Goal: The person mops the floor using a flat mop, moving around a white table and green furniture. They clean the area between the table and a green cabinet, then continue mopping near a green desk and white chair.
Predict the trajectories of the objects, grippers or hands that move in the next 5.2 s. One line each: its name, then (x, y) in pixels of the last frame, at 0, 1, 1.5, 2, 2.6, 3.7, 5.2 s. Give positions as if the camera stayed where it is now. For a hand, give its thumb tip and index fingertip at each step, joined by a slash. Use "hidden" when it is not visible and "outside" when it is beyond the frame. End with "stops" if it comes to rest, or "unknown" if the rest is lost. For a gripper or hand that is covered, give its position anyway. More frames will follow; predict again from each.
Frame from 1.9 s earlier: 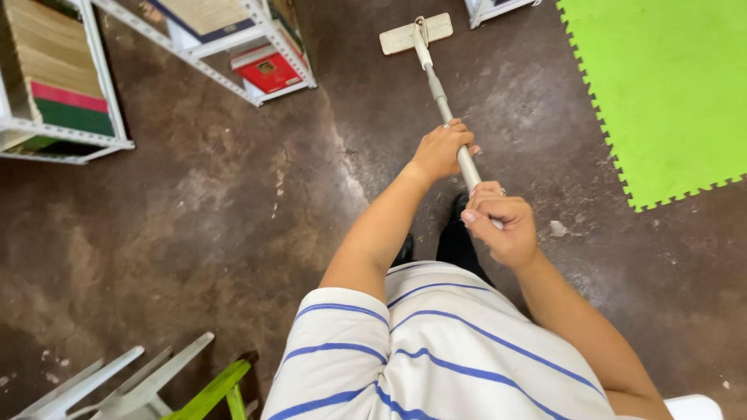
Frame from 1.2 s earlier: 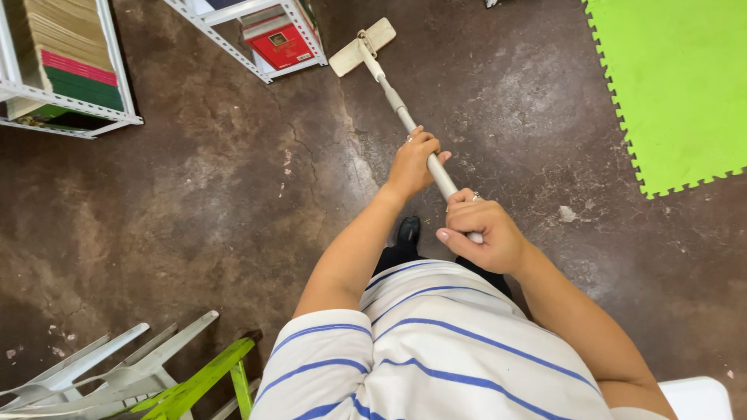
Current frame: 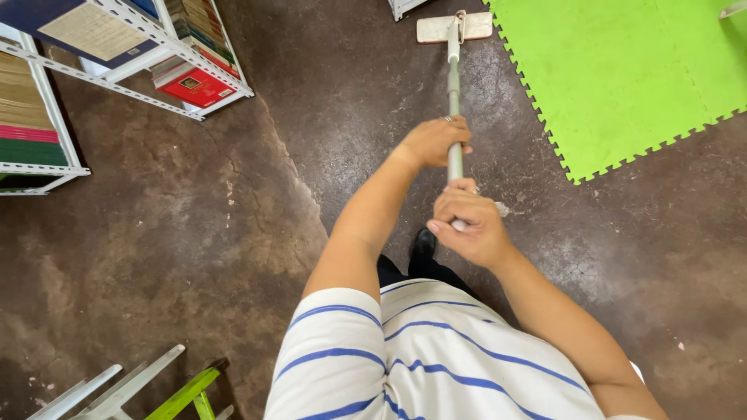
white flat mop with grey handle: (454, 103) (429, 132) (250, 228) (136, 282) (201, 303) (487, 258) (296, 413)
left hand: (470, 151)/(457, 149) (460, 165)/(445, 167) (324, 219)/(319, 224) (207, 253)/(203, 260) (277, 280)/(274, 275) (530, 269)/(517, 268) (369, 370)/(361, 382)
right hand: (427, 221)/(442, 233) (397, 266)/(418, 262) (238, 358)/(275, 365) (171, 339)/(166, 316) (253, 342)/(265, 333) (517, 415)/outside outside

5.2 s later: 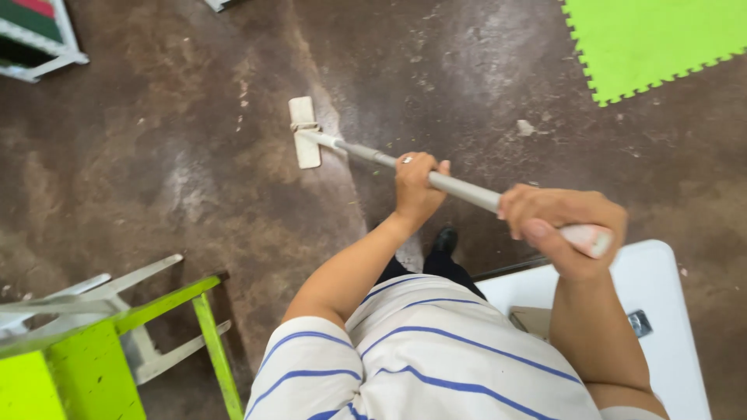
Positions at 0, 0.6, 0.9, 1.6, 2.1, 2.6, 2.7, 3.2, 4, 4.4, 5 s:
white flat mop with grey handle: (385, 160) (611, 109) (537, 128) (222, 188) (303, 253) (552, 256) (582, 248) (536, 235) (235, 307) (300, 332) (638, 338)
left hand: (445, 165)/(435, 176) (623, 154)/(611, 151) (549, 174)/(529, 170) (293, 196)/(283, 198) (358, 244)/(351, 250) (573, 275)/(561, 277) (589, 270)/(579, 270) (527, 250)/(514, 243) (299, 286)/(286, 286) (360, 300)/(352, 305) (638, 348)/(622, 342)
right hand: (529, 230)/(540, 246) (637, 208)/(640, 214) (516, 221)/(520, 241) (244, 276)/(267, 288) (394, 320)/(402, 330) (650, 414)/outside (651, 399)/(656, 418) (505, 350)/(512, 360) outside outside outside

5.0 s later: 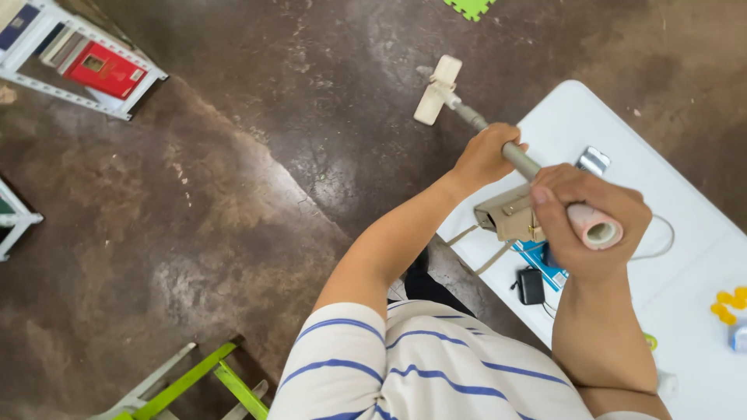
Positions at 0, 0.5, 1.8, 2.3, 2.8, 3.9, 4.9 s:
white flat mop with grey handle: (480, 124) (510, 122) (234, 157) (386, 83) (456, 46) (265, 203) (411, 62)
left hand: (523, 149)/(509, 154) (541, 155)/(528, 155) (300, 170)/(289, 171) (446, 123)/(433, 127) (440, 120)/(464, 80) (279, 256)/(282, 247) (386, 109)/(418, 107)
right hand: (539, 192)/(548, 210) (556, 202)/(569, 216) (259, 208)/(276, 222) (449, 128)/(454, 146) (414, 71)/(408, 90) (114, 260)/(111, 274) (321, 54)/(318, 68)

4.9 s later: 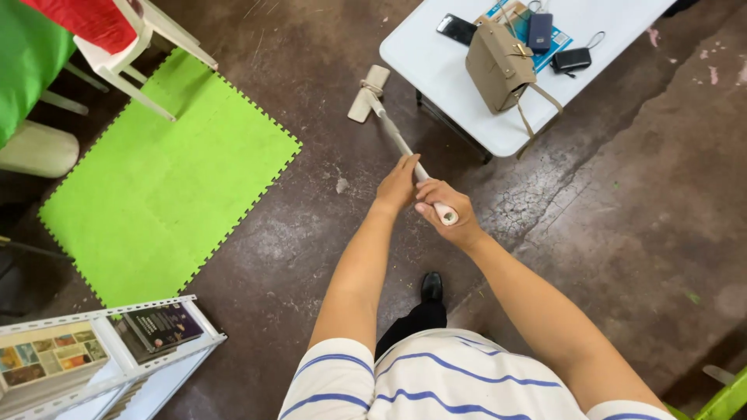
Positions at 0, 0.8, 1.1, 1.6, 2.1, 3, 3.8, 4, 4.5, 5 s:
white flat mop with grey handle: (402, 144) (558, 360) (599, 417) (486, 260) (545, 300) (576, 419) (487, 349) (430, 288) (435, 296) (517, 230)
left hand: (418, 185)/(418, 156) (588, 383)/(615, 376) outside (498, 295)/(489, 264) (574, 339)/(569, 320) outside (497, 361)/(493, 347) (449, 306)/(447, 297) (467, 331)/(477, 322) (512, 268)/(534, 242)
right hand: (416, 202)/(425, 207) outside outside (495, 374)/(501, 388) outside outside outside outside outside (494, 298)/(486, 319)

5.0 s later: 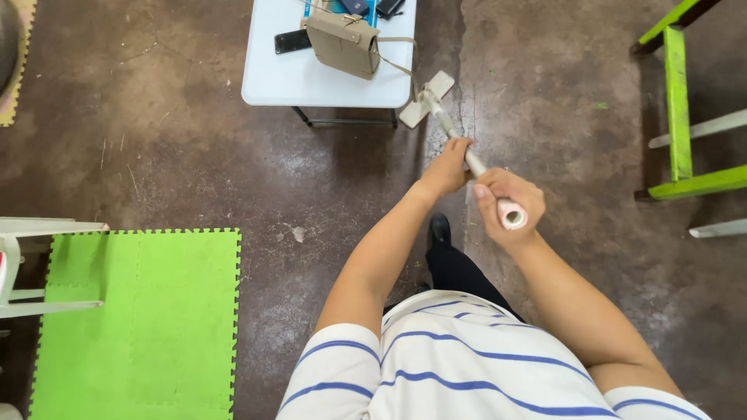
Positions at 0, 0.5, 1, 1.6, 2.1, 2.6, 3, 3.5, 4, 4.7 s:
white flat mop with grey handle: (453, 133) outside outside outside outside outside (448, 38) (503, 177) (522, 280) (531, 227)
left hand: (474, 173)/(472, 141) (463, 63)/(476, 43) (487, 19)/(490, 6) outside (466, 20)/(480, 0) (503, 44)/(512, 21) (459, 110)/(470, 81) (514, 237)/(530, 223) (529, 320)/(529, 319) (485, 277)/(487, 236)
right hand: (478, 178)/(486, 201) outside/(462, 13) outside outside outside outside (461, 77)/(466, 91) (531, 255)/(534, 272) outside/(534, 412) (547, 299)/(552, 310)

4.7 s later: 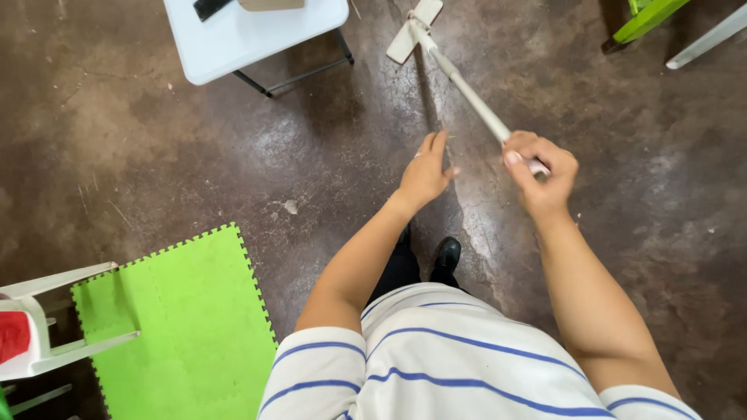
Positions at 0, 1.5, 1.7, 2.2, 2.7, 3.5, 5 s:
white flat mop with grey handle: (467, 90) (662, 164) (625, 139) (486, 54) outside outside outside
left hand: (456, 172)/(446, 132) (665, 217)/(638, 212) (629, 189)/(607, 184) (500, 112)/(496, 107) (568, 20)/(574, 7) outside (677, 16)/(680, 1)
right hand: (503, 154)/(514, 166) (663, 268)/(671, 288) (622, 244)/(635, 255) (517, 141)/(526, 150) outside outside outside

